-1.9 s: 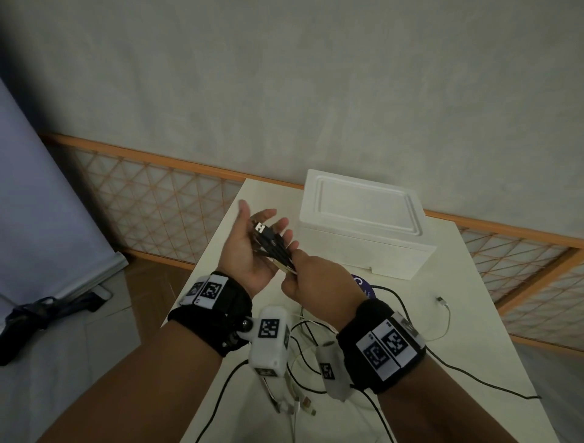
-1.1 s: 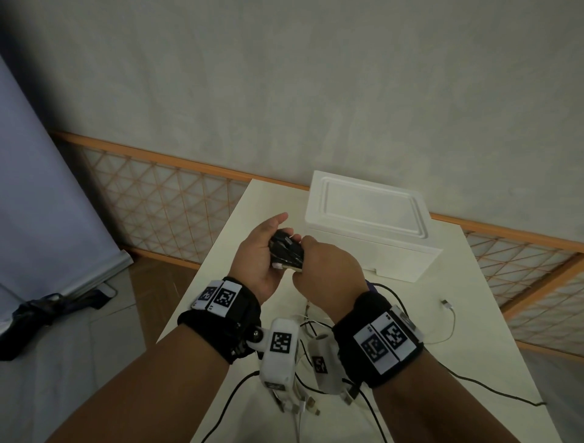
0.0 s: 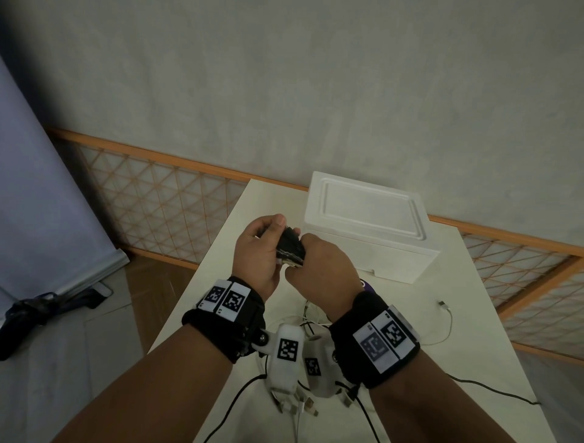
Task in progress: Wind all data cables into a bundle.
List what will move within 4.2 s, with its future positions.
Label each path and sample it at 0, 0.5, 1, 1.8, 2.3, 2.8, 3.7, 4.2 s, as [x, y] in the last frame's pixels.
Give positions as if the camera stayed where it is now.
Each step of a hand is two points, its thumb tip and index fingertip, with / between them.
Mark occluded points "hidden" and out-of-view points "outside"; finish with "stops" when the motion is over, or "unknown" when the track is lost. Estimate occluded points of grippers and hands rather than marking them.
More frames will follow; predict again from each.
bunch of black and white data cables: [291, 248] [293, 253] [289, 272] [310, 319] [309, 246] [310, 244] [306, 244] [299, 245]
left hand: [283, 218]/[285, 220] [288, 231]/[297, 237] [294, 254]/[304, 258] [303, 222]/[312, 236] [311, 221]/[323, 234] [349, 255]/[342, 241] [337, 254]/[322, 239] [321, 229]/[344, 247]
right hand: [291, 263]/[297, 254] [297, 260]/[293, 245] [300, 270]/[296, 255] [311, 248]/[310, 245] [314, 250]/[312, 223] [306, 268]/[306, 217] [314, 263]/[319, 264] [312, 270]/[310, 245]

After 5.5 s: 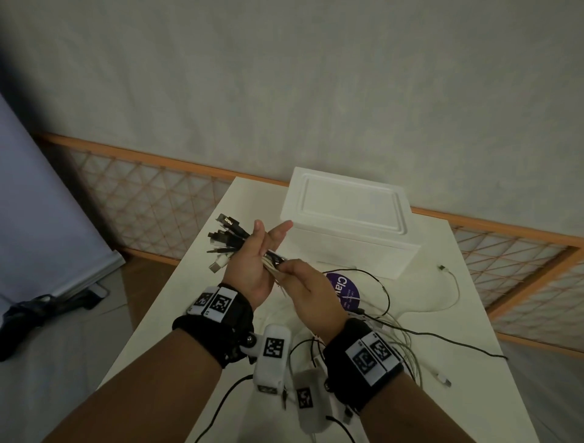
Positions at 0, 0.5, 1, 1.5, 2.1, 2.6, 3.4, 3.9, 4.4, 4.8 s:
bunch of black and white data cables: [273, 263] [288, 276] [288, 269] [274, 278] [264, 287] [261, 286] [265, 274] [288, 280] [279, 264] [301, 243]
left hand: [256, 219]/[266, 248] [272, 215]/[307, 234] [234, 207]/[250, 237] [190, 209]/[199, 233] [207, 227]/[214, 256] [223, 214]/[227, 248] [208, 195]/[220, 231] [204, 183]/[215, 216] [237, 185]/[239, 226] [170, 196]/[179, 226]
right hand: [280, 272]/[275, 275] [295, 297]/[292, 297] [305, 315]/[332, 268] [319, 323]/[332, 303] [316, 317]/[330, 302] [276, 317]/[276, 298] [282, 290]/[285, 282] [338, 330]/[349, 305] [283, 279]/[280, 271] [388, 239]/[384, 232]

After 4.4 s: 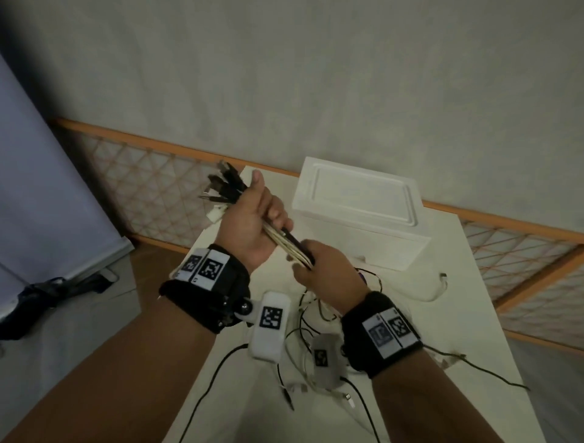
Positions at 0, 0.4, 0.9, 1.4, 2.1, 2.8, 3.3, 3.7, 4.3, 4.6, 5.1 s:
bunch of black and white data cables: [294, 248] [315, 229] [288, 282] [300, 254] [312, 270] [331, 232] [329, 231] [319, 231] [316, 222] [307, 239] [299, 215]
left hand: [255, 169]/[258, 209] [188, 180]/[196, 209] [224, 218]/[234, 246] [230, 219]/[256, 249] [307, 272]/[300, 252] [277, 198]/[280, 206] [276, 181]/[274, 191] [273, 192]/[271, 203] [241, 153]/[242, 162] [231, 156]/[228, 164] [196, 127]/[202, 132]
right hand: [297, 264]/[293, 256] [402, 228]/[398, 220] [291, 288]/[302, 245] [304, 260]/[314, 265] [322, 282]/[321, 262] [359, 265]/[351, 267] [358, 256]/[348, 249] [324, 273]/[343, 246] [337, 289]/[353, 257] [344, 294]/[350, 291] [371, 307]/[380, 293]

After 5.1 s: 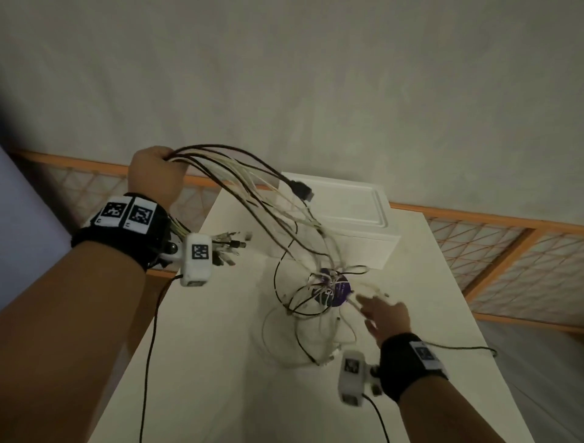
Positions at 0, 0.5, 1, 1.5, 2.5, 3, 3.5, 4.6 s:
bunch of black and white data cables: [283, 228] [280, 232] [271, 233] [265, 239] [276, 247] [272, 283] [282, 303] [277, 298]
left hand: [183, 157]/[187, 161] [217, 157]/[219, 167] [217, 168]/[222, 171] [212, 174]/[215, 182] [278, 250]/[250, 275] [239, 221]/[235, 231] [256, 235]/[242, 247] [287, 248]/[283, 262]
right hand: [355, 304]/[362, 290] [300, 280]/[298, 280] [304, 235]/[307, 222] [338, 313]/[332, 307] [292, 246]/[298, 257] [276, 298]/[288, 300] [278, 325]/[284, 284] [266, 230]/[268, 220]

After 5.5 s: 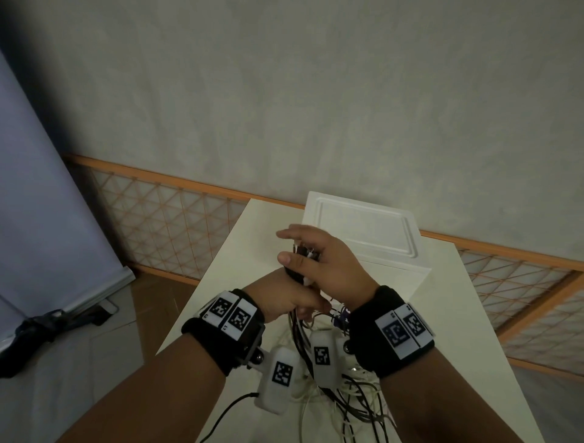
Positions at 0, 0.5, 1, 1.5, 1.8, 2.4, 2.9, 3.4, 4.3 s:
bunch of black and white data cables: [301, 333] [301, 333] [300, 325] [301, 313] [292, 287] [284, 272] [283, 265] [293, 334] [273, 287]
left hand: [328, 308]/[318, 307] [335, 300]/[315, 302] [317, 280]/[324, 288] [316, 252]/[315, 252] [307, 253]/[307, 252] [282, 234]/[296, 243] [272, 242]/[293, 248] [294, 247]/[289, 254] [275, 248]/[285, 271]
right hand: [279, 252]/[276, 238] [311, 240]/[306, 232] [275, 249]/[265, 241] [274, 260]/[303, 223] [280, 299]/[272, 287] [279, 281]/[288, 290] [289, 268]/[289, 256] [285, 266]/[288, 267] [286, 291]/[286, 292]

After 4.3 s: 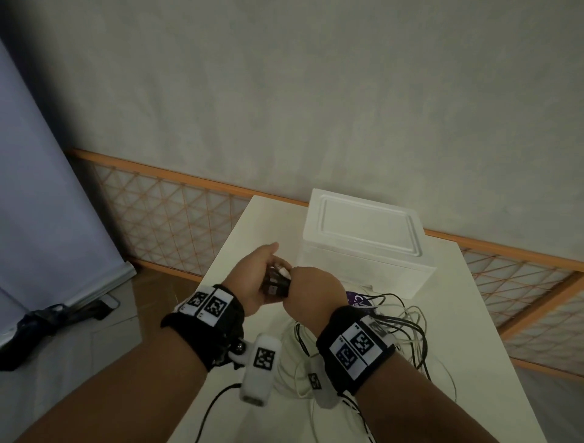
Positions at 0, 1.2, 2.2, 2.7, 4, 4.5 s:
bunch of black and white data cables: [279, 285] [300, 337] [308, 293] [306, 293] [302, 301] [292, 300]
left hand: [281, 245]/[292, 268] [286, 295]/[300, 257] [300, 294]/[289, 286] [277, 270]/[269, 272] [253, 280]/[247, 282] [278, 339]/[293, 260]
right hand: [292, 289]/[292, 289] [295, 306]/[296, 312] [300, 296]/[313, 302] [305, 302]/[316, 310] [305, 306]/[315, 311] [296, 299]/[303, 301]

